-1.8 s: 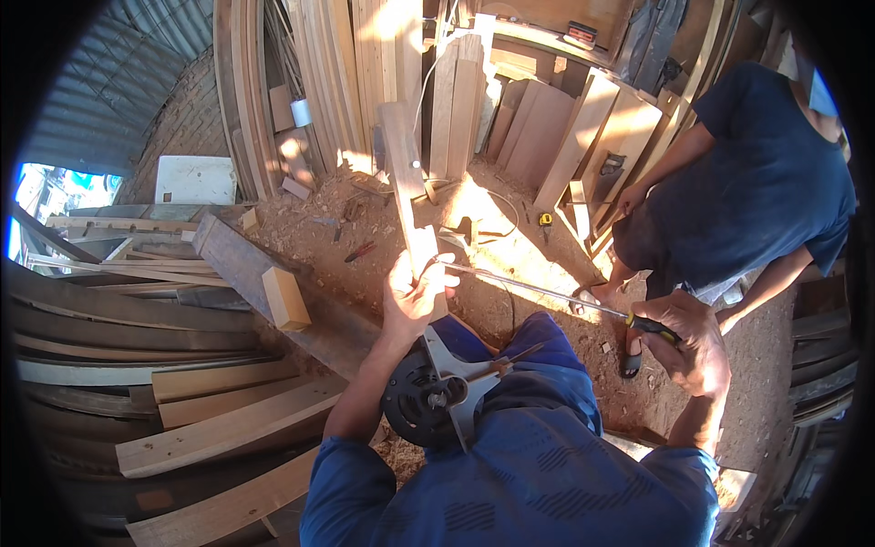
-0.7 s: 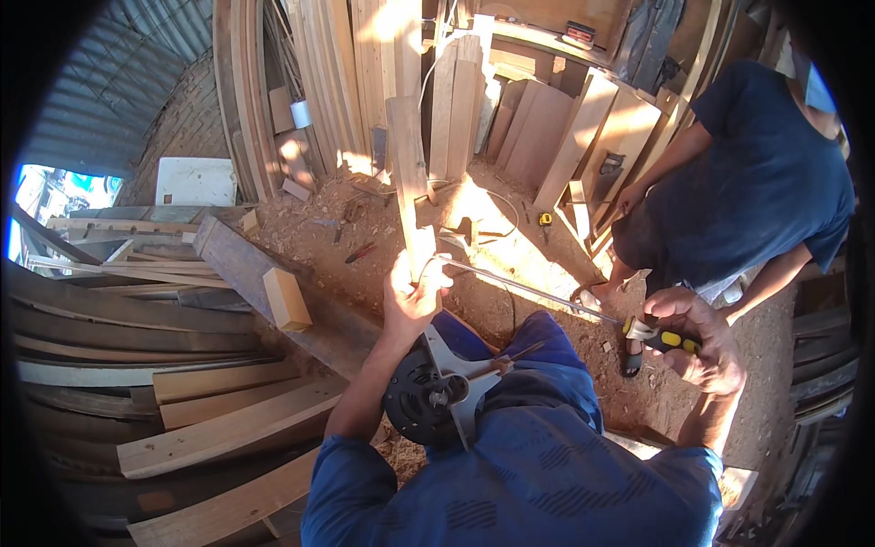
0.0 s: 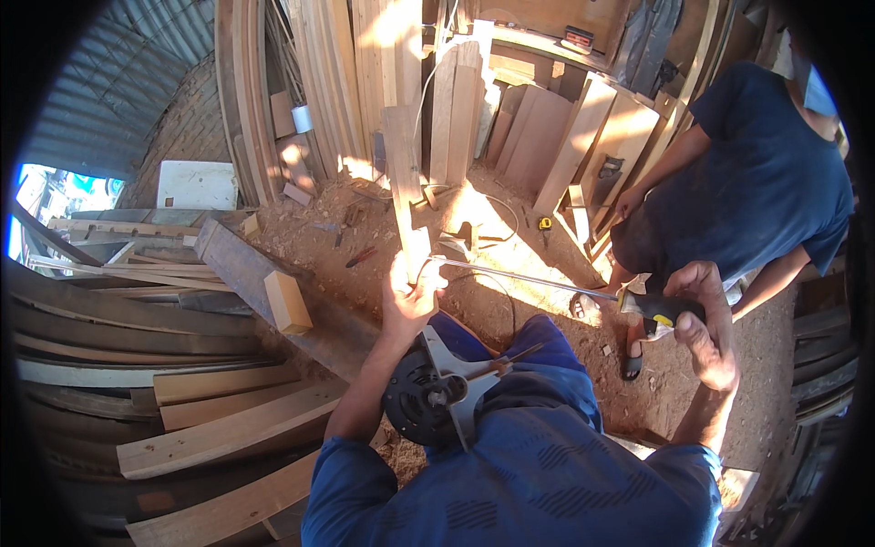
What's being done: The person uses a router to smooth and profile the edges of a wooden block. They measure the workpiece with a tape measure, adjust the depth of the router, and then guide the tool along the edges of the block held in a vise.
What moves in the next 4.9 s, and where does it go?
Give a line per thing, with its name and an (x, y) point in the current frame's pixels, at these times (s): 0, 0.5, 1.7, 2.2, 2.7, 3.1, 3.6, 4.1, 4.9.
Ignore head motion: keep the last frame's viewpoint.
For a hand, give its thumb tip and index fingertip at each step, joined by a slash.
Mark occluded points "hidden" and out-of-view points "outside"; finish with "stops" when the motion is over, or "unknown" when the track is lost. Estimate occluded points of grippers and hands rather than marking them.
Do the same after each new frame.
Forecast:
long screwdriver with black and yellow handle: (606, 295) (603, 290) (594, 289) (594, 294) (598, 301) (598, 310) (593, 322) (628, 219) (408, 230)
wooden guide strip with screws: (406, 202) (409, 202) (414, 206) (415, 207) (422, 206) (438, 207) (439, 207) (429, 204) (428, 264)
left hand: (434, 266)/(428, 245) (434, 266)/(432, 257) (432, 265)/(430, 254) (433, 269)/(431, 255) (436, 267)/(432, 251) (440, 268)/(441, 260) (436, 268)/(439, 259) (443, 274)/(438, 251) (428, 272)/(435, 244)
right hand: (694, 296)/(677, 295) (692, 311)/(681, 282) (667, 309)/(661, 279) (662, 315)/(653, 293) (658, 319)/(656, 297) (652, 345)/(640, 313) (639, 336)/(626, 316) (685, 305)/(671, 268) (453, 281)/(460, 266)

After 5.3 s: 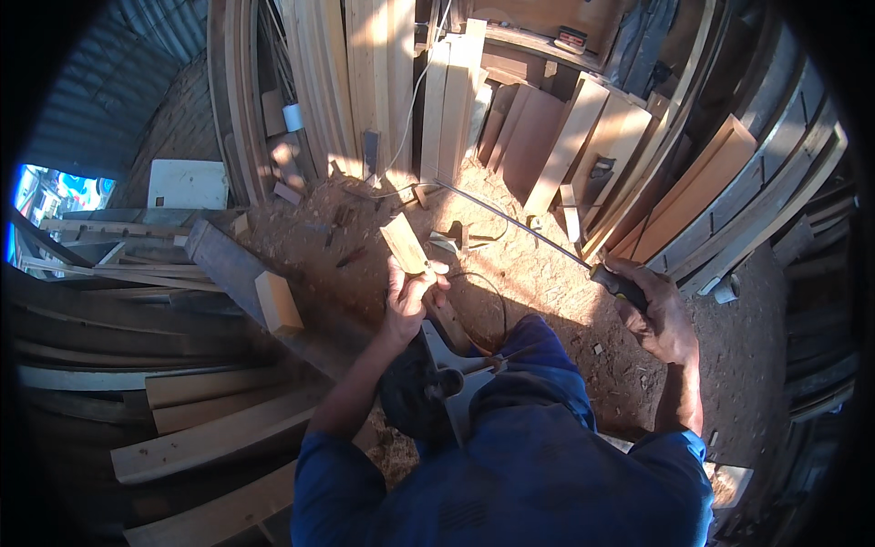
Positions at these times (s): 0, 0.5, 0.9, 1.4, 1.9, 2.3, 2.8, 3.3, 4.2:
long screwdriver with black and yellow handle: (567, 254) (584, 304) (585, 308) (588, 310) (592, 304) (587, 305) (584, 307) (588, 305) (585, 318)
right hand: (608, 299)/(609, 269) (630, 333)/(627, 310) (634, 338)/(629, 314) (635, 337)/(631, 316) (639, 331)/(639, 314) (641, 329)/(631, 312) (632, 345)/(624, 321) (633, 337)/(631, 315) (643, 311)/(626, 329)

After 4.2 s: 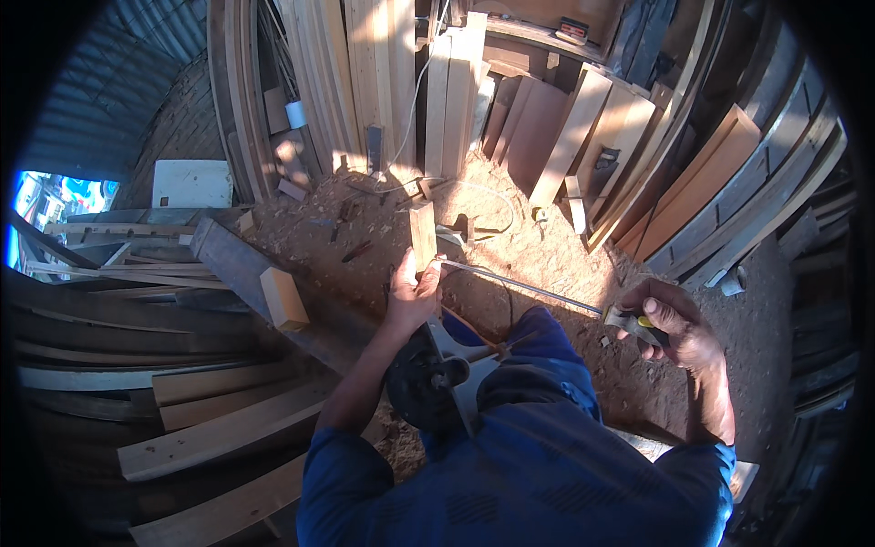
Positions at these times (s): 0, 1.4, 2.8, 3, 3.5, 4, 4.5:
long screwdriver with black and yellow handle: (588, 309) (582, 323) (464, 251) (524, 233) (542, 220) (538, 226) (540, 250)
wooden guide strip with screws: (427, 257) (427, 257) (445, 269) (511, 249) (541, 233) (508, 155) hidden
left hand: (436, 263)/(438, 254) (436, 263)/(435, 246) (421, 265)/(418, 247) (429, 274)/(430, 255) (441, 290)/(446, 272) (450, 279)/(454, 266) (451, 281)/(454, 268)
right hand: (647, 302)/(629, 320) (629, 365)/(615, 332) (495, 313)/(491, 299) (526, 283)/(527, 280) (543, 234)/(555, 243) (541, 249)/(547, 256) (544, 260)/(551, 265)

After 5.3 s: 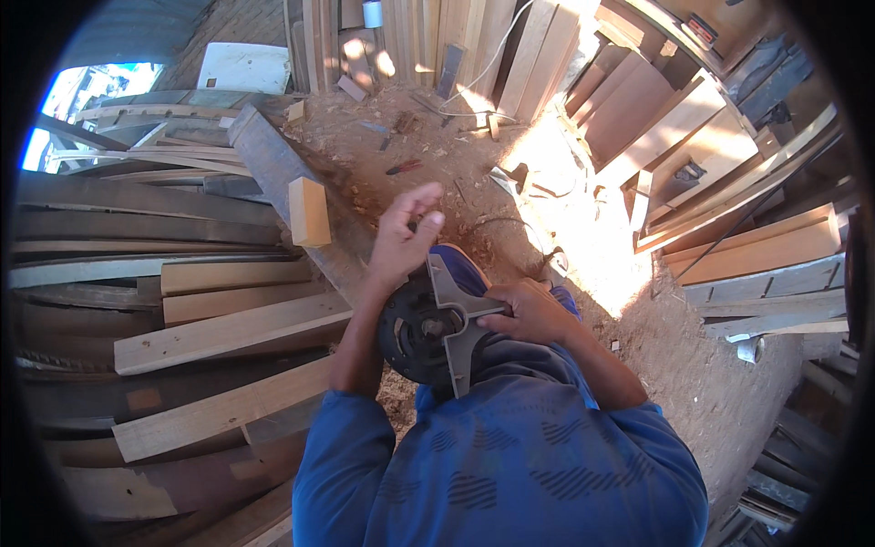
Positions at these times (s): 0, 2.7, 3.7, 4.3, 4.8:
grey and black electric router: (432, 325) (428, 245) (424, 286) (440, 205) (428, 242)
short wooden block: (309, 212) (309, 212) (309, 212) (331, 236) (369, 287)
left hand: (437, 223)/(439, 196) (386, 296)/(380, 271) (340, 303)/(336, 271) (345, 253)/(315, 248) (374, 299)/(372, 291)
right hand: (482, 321)/(491, 308) (523, 247)/(538, 242) (500, 319)/(476, 308) (456, 263)/(456, 223) (449, 292)/(442, 257)

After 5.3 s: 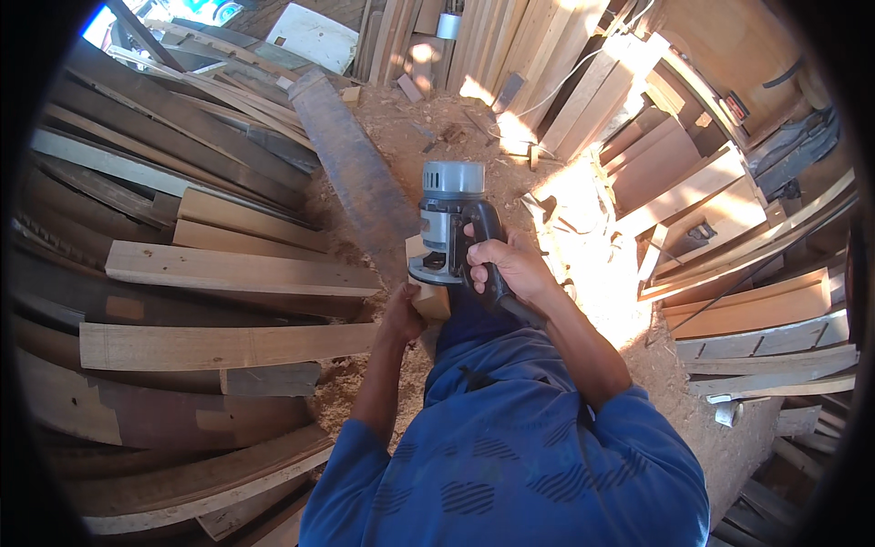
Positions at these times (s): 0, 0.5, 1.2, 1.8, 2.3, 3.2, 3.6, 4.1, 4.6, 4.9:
grey and black electric router: (453, 226) (432, 202) (442, 187) (445, 184) (447, 185) stops
short wooden block: (427, 290) (430, 277) (427, 261) (428, 258) (429, 261) hidden hidden hidden hidden hidden
left hand: (415, 284)/(433, 276) (421, 272)/(427, 264) (413, 243)/(404, 229) (415, 241)/(408, 224) (414, 241)/(407, 223) unknown
right hand: (474, 251)/(466, 231) (437, 215)/(439, 219) (428, 180)/(430, 196) (430, 172)/(434, 195) (432, 175)/(435, 194) (436, 175)/(442, 195) stops

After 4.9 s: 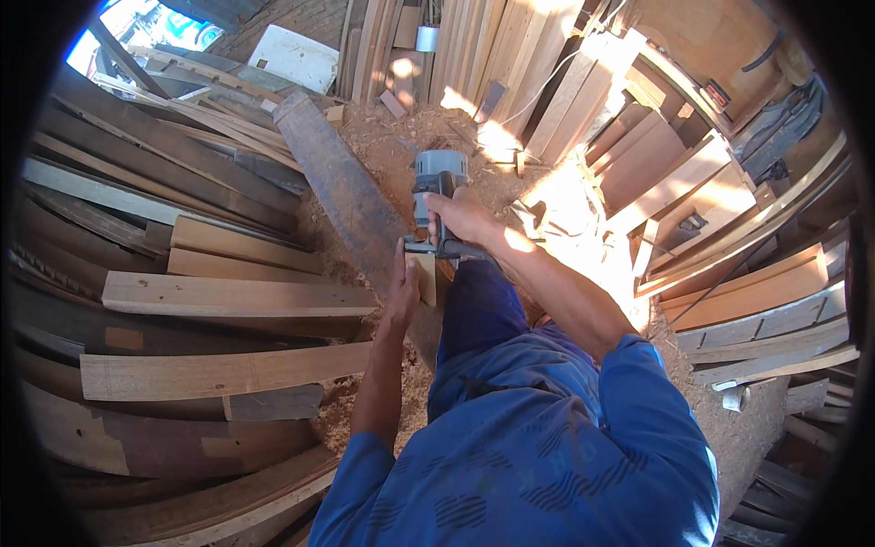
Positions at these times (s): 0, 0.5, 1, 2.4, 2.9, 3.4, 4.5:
grey and black electric router: (439, 201) (439, 201) (436, 204) (414, 204) (423, 203) (432, 209) (435, 205)
right hand: (423, 196)/(429, 216) (424, 196)/(430, 217) (426, 210)/(430, 220) (406, 215)/(411, 228) (421, 217)/(423, 225) (431, 220)/(436, 232) (425, 210)/(429, 223)

